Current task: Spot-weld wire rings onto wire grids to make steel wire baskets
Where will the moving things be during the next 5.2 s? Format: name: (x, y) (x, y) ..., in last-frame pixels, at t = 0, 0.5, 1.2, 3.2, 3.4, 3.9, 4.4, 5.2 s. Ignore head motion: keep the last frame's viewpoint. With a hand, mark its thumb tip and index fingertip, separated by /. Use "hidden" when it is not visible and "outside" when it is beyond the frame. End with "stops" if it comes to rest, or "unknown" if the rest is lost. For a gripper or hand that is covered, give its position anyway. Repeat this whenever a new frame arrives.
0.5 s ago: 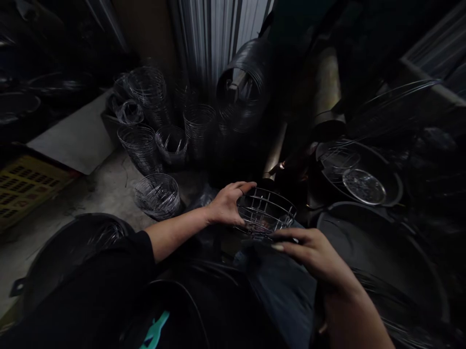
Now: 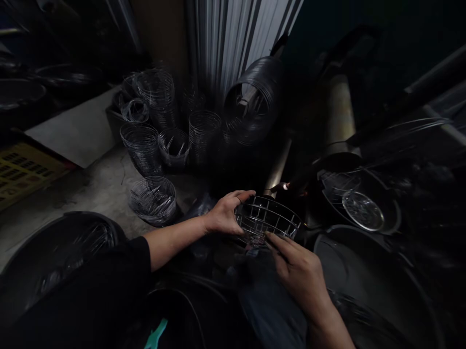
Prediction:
round wire basket: (268, 223) (272, 209) (277, 195) (273, 190) (270, 196) (257, 229) (268, 212) (276, 196)
handful of short wire pieces: (269, 241) (274, 228) (282, 207) hidden hidden hidden hidden hidden
left hand: (254, 238)/(256, 193) (258, 227)/(259, 183) (261, 207)/(262, 170) (254, 209)/(240, 171) (249, 210)/(244, 175) (243, 239)/(247, 194) (253, 224)/(254, 184) (260, 205)/(257, 170)
right hand: (275, 246)/(264, 233) (279, 229)/(270, 222) (282, 206)/(277, 201) unknown

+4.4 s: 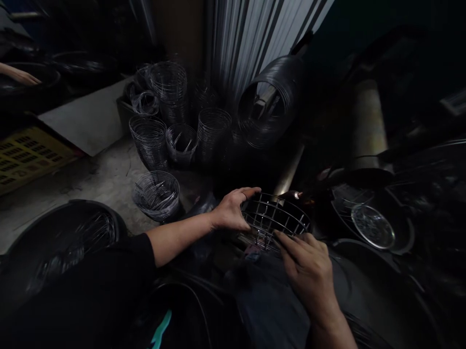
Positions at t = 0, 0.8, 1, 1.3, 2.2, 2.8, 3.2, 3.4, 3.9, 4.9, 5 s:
round wire basket: (276, 220) (286, 204) (285, 201) (285, 194) (267, 230) (288, 209) (286, 205) (288, 202) (282, 195) (279, 221) (283, 216)
left hand: (259, 231)/(262, 189) (268, 212)/(267, 174) (271, 209)/(269, 171) (271, 202)/(266, 163) (254, 246)/(260, 197) (273, 221)/(275, 179) (275, 213)/(276, 174) (279, 207)/(276, 171) (266, 208)/(258, 168) (261, 233)/(268, 188) (264, 226)/(271, 184)
right hand: (283, 242)/(275, 232) (291, 211)/(285, 206) (302, 211)/(302, 199) (302, 232)/(311, 216) (266, 250)/(261, 236) (289, 222)/(279, 214) (289, 213)/(283, 207) (296, 210)/(295, 199) (275, 247)/(282, 225) (284, 238)/(277, 229) (287, 231)/(281, 223)

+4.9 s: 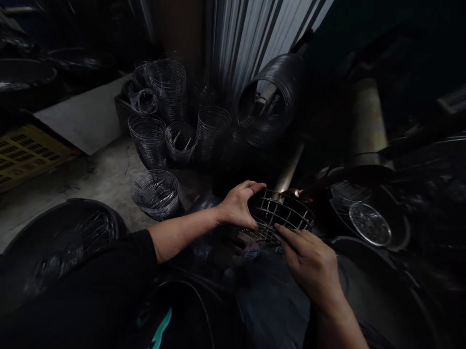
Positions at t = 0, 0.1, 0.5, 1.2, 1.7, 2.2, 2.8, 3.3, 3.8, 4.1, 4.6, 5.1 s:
round wire basket: (280, 218) (283, 213) (285, 206) (286, 191) (270, 223) (283, 217) (288, 206) (288, 201) (287, 193) (279, 200) (274, 226) (287, 211)
left hand: (262, 230)/(269, 186) (264, 224)/(272, 182) (269, 215)/(273, 176) (272, 203)/(269, 162) (257, 234)/(261, 188) (273, 229)/(274, 185) (276, 215)/(276, 176) (281, 205)/(277, 170) (276, 205)/(269, 160) (257, 210)/(254, 177) (261, 238)/(267, 193) (272, 221)/(279, 179)
right hand: (285, 235)/(278, 226) (288, 229)/(282, 221) (291, 216)/(285, 210) (285, 230)/(296, 207) (267, 235)/(258, 232) (283, 232)/(275, 224) (290, 217)/(283, 211) (294, 205)/(287, 200) (283, 249)/(289, 231) (280, 271)/(276, 259) (272, 243)/(265, 230) (288, 223)/(279, 216)

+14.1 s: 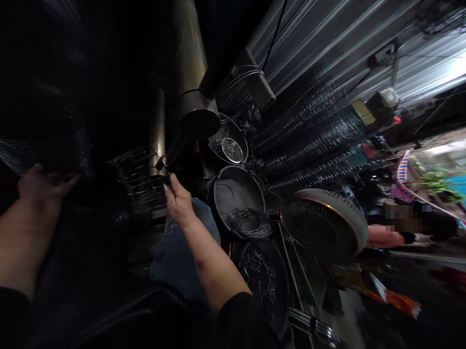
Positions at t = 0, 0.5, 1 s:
round wire basket: (140, 178) (154, 176) (182, 285)
stack of wire rings: (45, 138) (44, 163) (44, 163)
right hand: (163, 186)/(165, 171) (175, 173)/(171, 168) (227, 271)/(209, 240)

